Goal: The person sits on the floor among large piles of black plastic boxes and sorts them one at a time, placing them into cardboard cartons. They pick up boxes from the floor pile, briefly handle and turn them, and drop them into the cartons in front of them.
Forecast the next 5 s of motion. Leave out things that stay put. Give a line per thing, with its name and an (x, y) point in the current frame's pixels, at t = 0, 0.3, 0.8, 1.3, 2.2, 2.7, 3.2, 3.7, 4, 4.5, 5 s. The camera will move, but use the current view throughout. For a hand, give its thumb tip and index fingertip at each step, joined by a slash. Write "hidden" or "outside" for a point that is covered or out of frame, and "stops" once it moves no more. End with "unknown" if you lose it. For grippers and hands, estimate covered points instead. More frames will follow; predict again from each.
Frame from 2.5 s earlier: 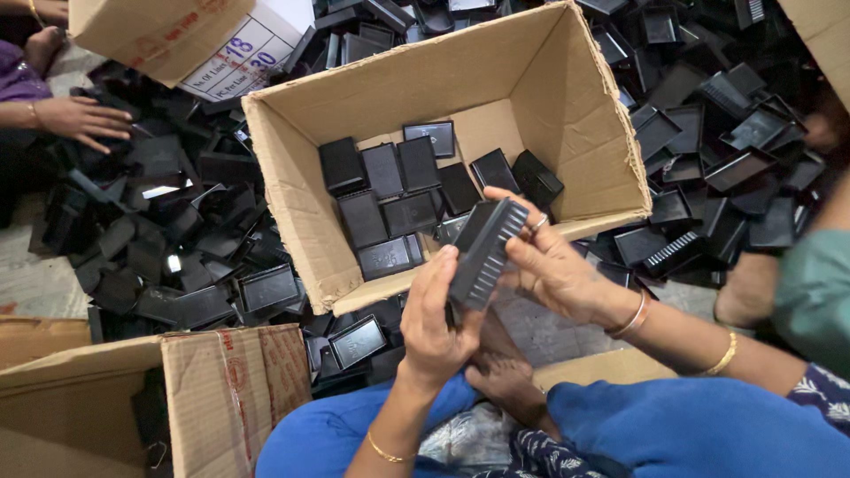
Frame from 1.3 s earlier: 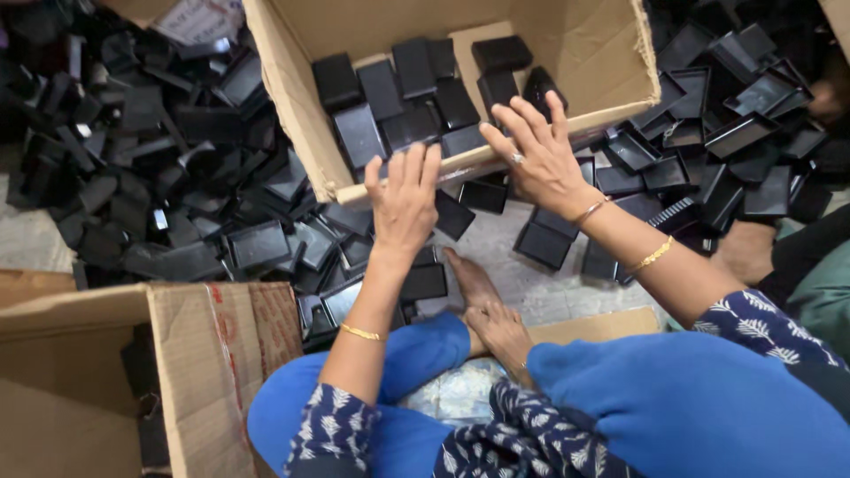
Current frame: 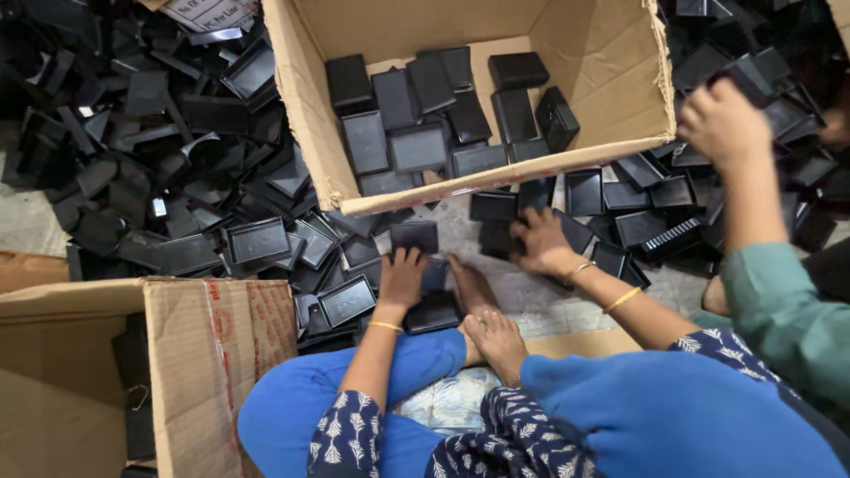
black plastic box half: (428, 274) (425, 236) (452, 244) (462, 254) (524, 54) stops
black plastic box half: (502, 239) (485, 254) (469, 257) (470, 254) (524, 51) stops
black plastic box half: (414, 238) (414, 238) (414, 238) (414, 238) (420, 242) (398, 252) (392, 245) (452, 272) (458, 264) (467, 259) (451, 255)
black plastic box half: hidden hidden hidden hidden (498, 242) (492, 242) (483, 244) (476, 284) (472, 270) (475, 256) (455, 252)
left hand: (418, 289)/(425, 258) (423, 262)/(404, 239) (450, 259)/(443, 238) (471, 282)/(457, 239) (438, 249)/(444, 222) (416, 260)/(416, 234) (417, 262)/(422, 246) (457, 270)/(449, 230) (469, 275)/(451, 244) (472, 278)/(462, 241) (456, 275)/(424, 236)
right hand: (515, 258)/(512, 229) (486, 265)/(482, 230) (486, 242)/(479, 212) (490, 242)/(480, 202) (497, 274)/(486, 235) (509, 271)/(507, 249) (495, 266)/(495, 231) (487, 281)/(463, 244) (486, 271)/(465, 228) (483, 273)/(470, 216) (489, 227)/(475, 215)

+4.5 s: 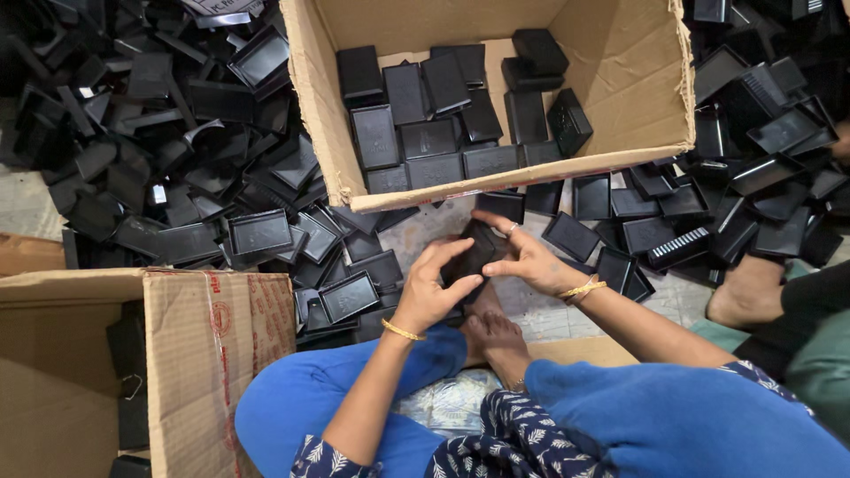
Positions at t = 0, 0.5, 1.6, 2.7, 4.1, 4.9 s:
black plastic box half: (471, 260) (456, 255) (538, 55) stops
black plastic box half: (479, 258) (460, 252) (538, 52) stops
black plastic box half: hidden hidden (440, 288) (429, 260) (444, 264) (508, 168)
black ribbed plastic box half: (501, 206) (501, 206) hidden (463, 237) (443, 253) (508, 163)
left hand: (476, 280)/(468, 242) (460, 276)/(429, 235) (450, 304)/(462, 268) (439, 286)/(420, 245) (431, 272)/(417, 249) (404, 272)/(413, 244)
right hand: (487, 275)/(476, 217) (494, 228)/(480, 216) (499, 238)/(486, 232) (469, 256)/(463, 230) (465, 267)/(458, 241) (542, 235)/(538, 208)

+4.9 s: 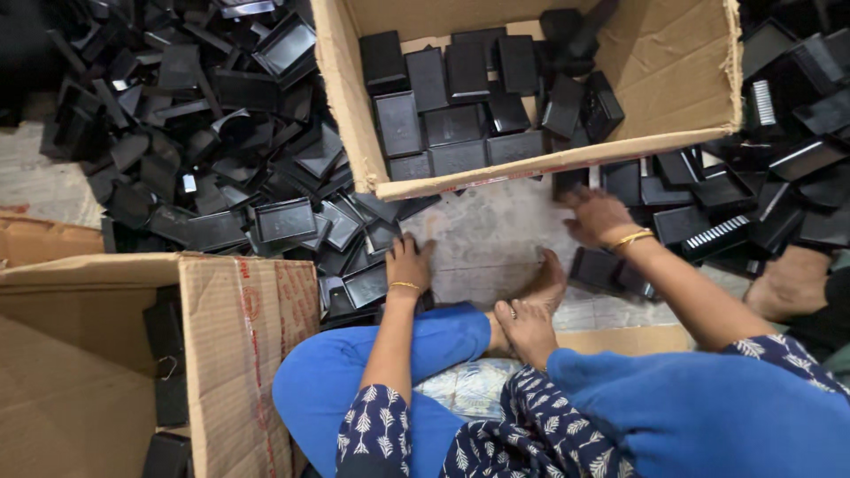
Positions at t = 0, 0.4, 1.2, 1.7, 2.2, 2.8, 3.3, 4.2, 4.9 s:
black plastic box half: (534, 158) (579, 97) stops
black ribbed plastic box half: (534, 153) (579, 95) stops
black plastic box half: (405, 247) (419, 238) (465, 247) (479, 248) (469, 241) hidden hidden (513, 94) (513, 94)
black ribbed plastic box half: hidden (594, 228) (494, 259) (489, 252) (475, 248) hidden hidden (513, 94) (513, 94)
black plastic box half: hidden hidden (399, 265) (399, 265) (399, 265) (405, 260) (409, 257) (457, 269) (450, 246)
black plastic box half: hidden hidden (574, 191) (574, 191) (574, 191) (574, 191) (574, 191) (574, 191) (576, 218)
left hand: (425, 262)/(434, 234) (440, 258)/(435, 234) (461, 272)/(446, 251) (475, 282)/(459, 254) (467, 268)/(442, 236) (432, 259)/(411, 229) (421, 289)/(418, 260) (459, 287)/(461, 245) (458, 268)/(430, 231)
right hand: (565, 225)/(562, 197) (577, 251)/(575, 222) (518, 254)/(505, 214) (516, 257)/(505, 214) (498, 258)/(496, 214) (596, 177)/(584, 165) (538, 232)/(535, 204) (583, 240)/(593, 206) (556, 257)/(567, 232)

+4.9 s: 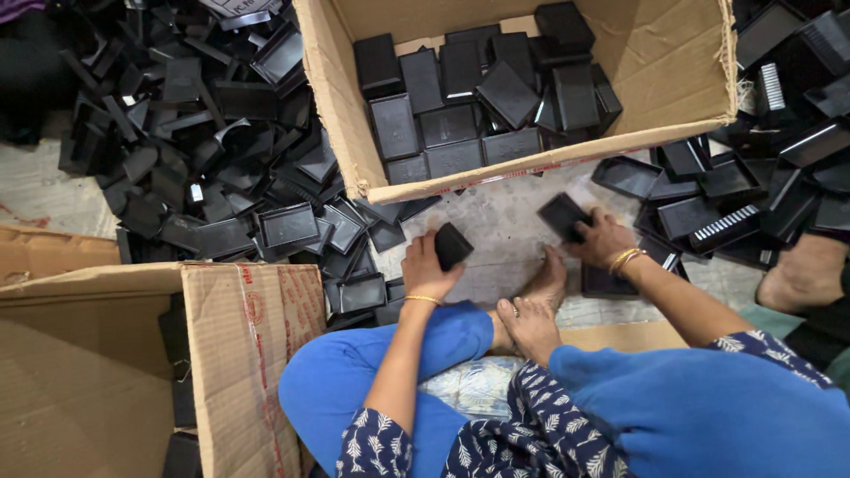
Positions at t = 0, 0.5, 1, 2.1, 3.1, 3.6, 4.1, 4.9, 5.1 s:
black plastic box half: (452, 246) (466, 270) (466, 270) (466, 270) (466, 270) (463, 266) (457, 259) (474, 280) (474, 280)
black plastic box half: (564, 216) (555, 205) (478, 209) (496, 239) (500, 244) (503, 248) (494, 265) (503, 246) (503, 249)
black plastic box half: hidden hidden hidden (450, 257) (412, 231) (409, 256) (409, 256) hidden hidden
left hand: (463, 267)/(434, 230) (481, 229)/(471, 196) (477, 217)/(479, 198) (446, 283)/(444, 272) (436, 247)/(424, 231) (475, 284)/(474, 272) (476, 259)/(454, 228) (474, 271)/(471, 231) (441, 256)/(447, 224)
right hand: (562, 252)/(574, 227) (564, 233)/(570, 205) (496, 239)/(492, 207) (513, 255)/(497, 218) (515, 260)/(506, 214) (517, 268)/(506, 218) (502, 271)/(488, 222) (511, 250)/(507, 207) (510, 255)/(506, 213)

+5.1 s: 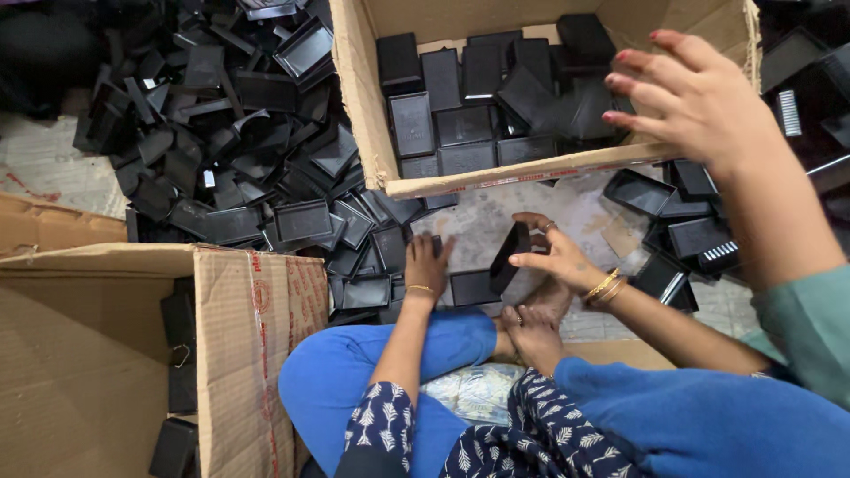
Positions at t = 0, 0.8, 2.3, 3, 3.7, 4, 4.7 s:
black plastic box half: (474, 287) (474, 287) (474, 287) (505, 268) (517, 231) (518, 235) (511, 258)
black plastic box half: (510, 256) (491, 253) hidden (577, 40) stops
black plastic box half: (428, 248) (481, 248) hidden (577, 40) stops
black plastic box half: hidden hidden hidden (386, 282) (494, 283) (494, 284) (488, 266)
black ribbed plastic box half: hidden hidden hidden (413, 241) (482, 222) stops
left hand: (445, 260)/(454, 229) (482, 280)/(468, 247) (455, 257)/(452, 242) (449, 282)/(430, 250) (485, 293)/(498, 278) (481, 288)/(489, 274) (481, 288)/(478, 239)
right hand: (516, 263)/(515, 221) (517, 271)/(505, 218) (584, 163)/(619, 125) (522, 282)/(519, 262) (529, 234)/(527, 223) (534, 242)/(525, 212) (521, 283)/(504, 223)

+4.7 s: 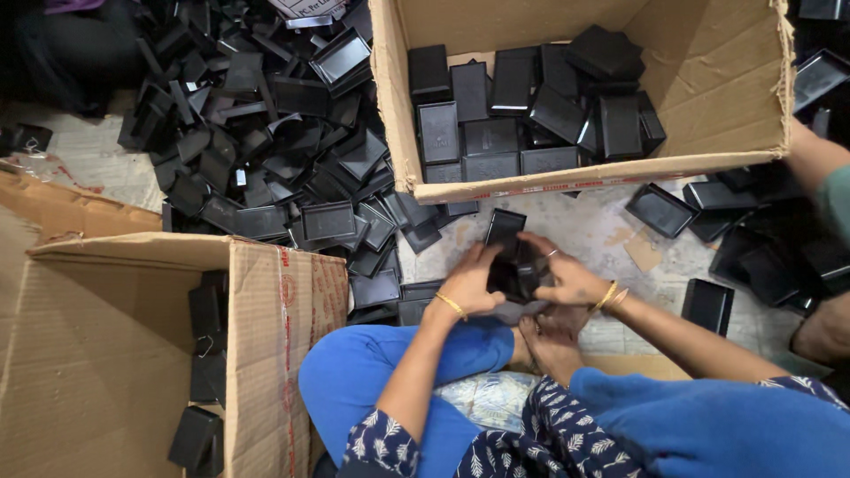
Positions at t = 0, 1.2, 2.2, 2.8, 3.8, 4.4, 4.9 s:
black plastic box half: (529, 268) (513, 244) (633, 37) stops
black plastic box half: (505, 276) (513, 253) (633, 40) stops
black ribbed plastic box half: (505, 228) (505, 228) (508, 234) (556, 250) (491, 286) (502, 259) (487, 248)
black plastic box half: hidden hidden (428, 253) (417, 247) (441, 251) (494, 259) (488, 257)
left hand: (498, 296)/(497, 248) (493, 265)/(482, 234) (451, 276)/(436, 263) (448, 269)/(440, 247) (448, 269)/(428, 225) (500, 286)/(487, 247) (475, 267)/(460, 240)
right hand: (539, 294)/(524, 233) (535, 255)/(531, 234) (528, 294)/(509, 257) (531, 282)/(561, 274) (507, 293)/(498, 246) (518, 254)/(506, 229) (507, 262)/(506, 241)

